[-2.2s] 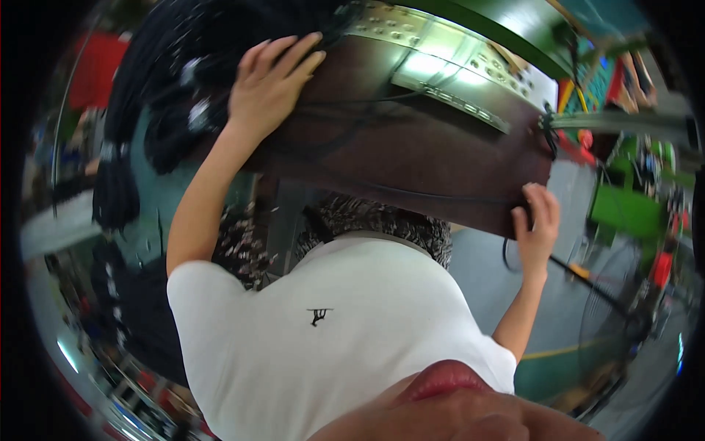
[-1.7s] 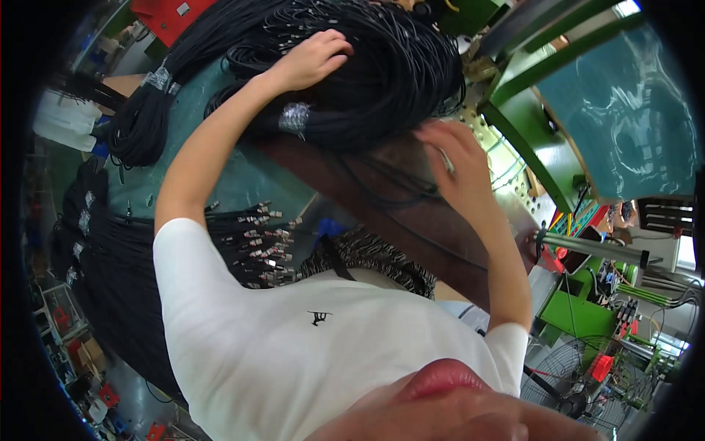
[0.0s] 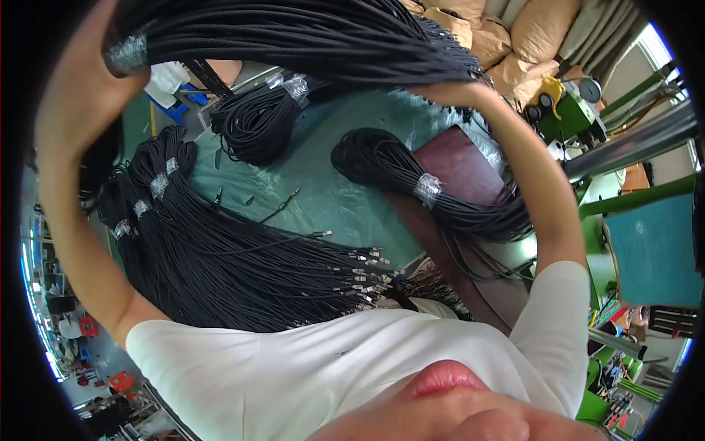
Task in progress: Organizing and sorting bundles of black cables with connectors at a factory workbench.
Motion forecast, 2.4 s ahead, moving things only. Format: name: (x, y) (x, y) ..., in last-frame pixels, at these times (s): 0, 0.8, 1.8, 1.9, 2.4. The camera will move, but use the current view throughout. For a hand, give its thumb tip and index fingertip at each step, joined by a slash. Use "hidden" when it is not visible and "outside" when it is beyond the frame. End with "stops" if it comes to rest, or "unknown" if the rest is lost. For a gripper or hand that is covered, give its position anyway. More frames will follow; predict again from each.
tied bundle of black cables: (297, 35) (358, 70) hidden hidden hidden
left hand: (135, 57)/outside (290, 89)/(281, 55) unknown
right hand: (405, 87)/(397, 68) (478, 127)/(469, 97) unknown

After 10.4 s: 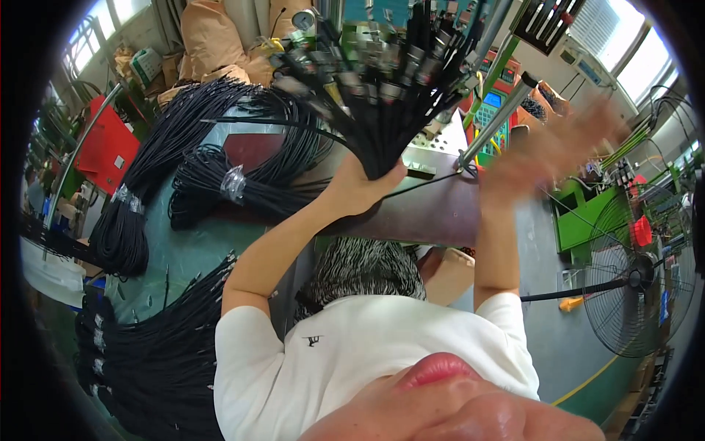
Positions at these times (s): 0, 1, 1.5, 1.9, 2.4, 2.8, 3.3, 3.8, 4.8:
tied bundle of black cables with metal plugs: (325, 196) (349, 213) (360, 218) (361, 230) (345, 201) (335, 209) (337, 207) (328, 202) (328, 202)
single black cable: (424, 183) (424, 183) (424, 183) (424, 183) (424, 183) (424, 183) (424, 183) (379, 137) hidden
left hand: (420, 175)/(418, 159) (440, 216)/(448, 184) (373, 247)/(399, 193) (274, 225)/(274, 190) (261, 187)/(259, 160) (250, 192)/(247, 160) (355, 178)/(351, 175) (356, 172)/(355, 167) (414, 200)/(413, 221)
right hand: (403, 100)/(468, 30) (481, 266)/(497, 257) (468, 233)/(461, 198) (472, 239)/(463, 204) (451, 217)/(447, 180) (431, 230)/(436, 183) (435, 186)/(436, 160) (403, 156)/(400, 147) (419, 185)/(407, 165)

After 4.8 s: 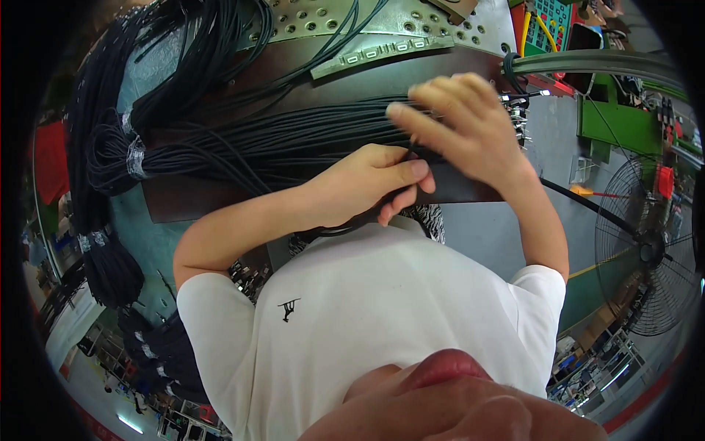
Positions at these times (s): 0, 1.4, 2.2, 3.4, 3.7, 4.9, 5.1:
small bunch of black cables with plugs: (369, 209) (331, 134) (346, 139) (384, 147) (391, 145) (395, 131) (392, 131)
slotted metal fixture bar: (381, 54) (381, 54) (375, 84) (372, 84) (372, 85) (377, 77) (375, 77)
set of black cables with molded ends: (347, 31) (347, 31) (347, 31) (347, 31) (347, 31) (347, 31) (371, 24)
left hand: (424, 165)/(421, 191) (331, 109)/(359, 114) (333, 95)/(370, 86) (394, 114)/(398, 147) (400, 108)/(394, 151) outside outside
right hand: (431, 123)/(409, 97) (367, 93)/(375, 83) (399, 97)/(386, 84) (423, 78)/(423, 68) (417, 77)/(417, 70) (437, 81)/(437, 72) (438, 78)/(435, 69)

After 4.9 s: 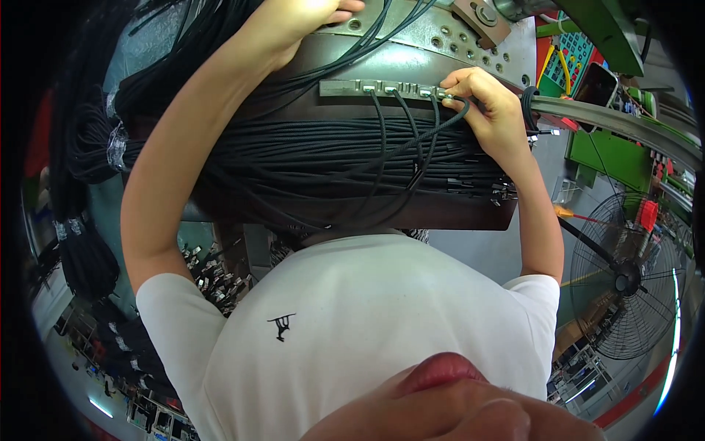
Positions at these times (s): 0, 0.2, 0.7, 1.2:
slotted metal fixture bar: (391, 89) (389, 90) (405, 96) (405, 96)
set of black cables with molded ends: (380, 33) (390, 27) (404, 18) (380, 35)
left hand: outside outside outside/(438, 8) (377, 34)/(366, 73)
right hand: (451, 102)/(454, 92) (453, 99)/(452, 89) outside (414, 2)/(417, 12)

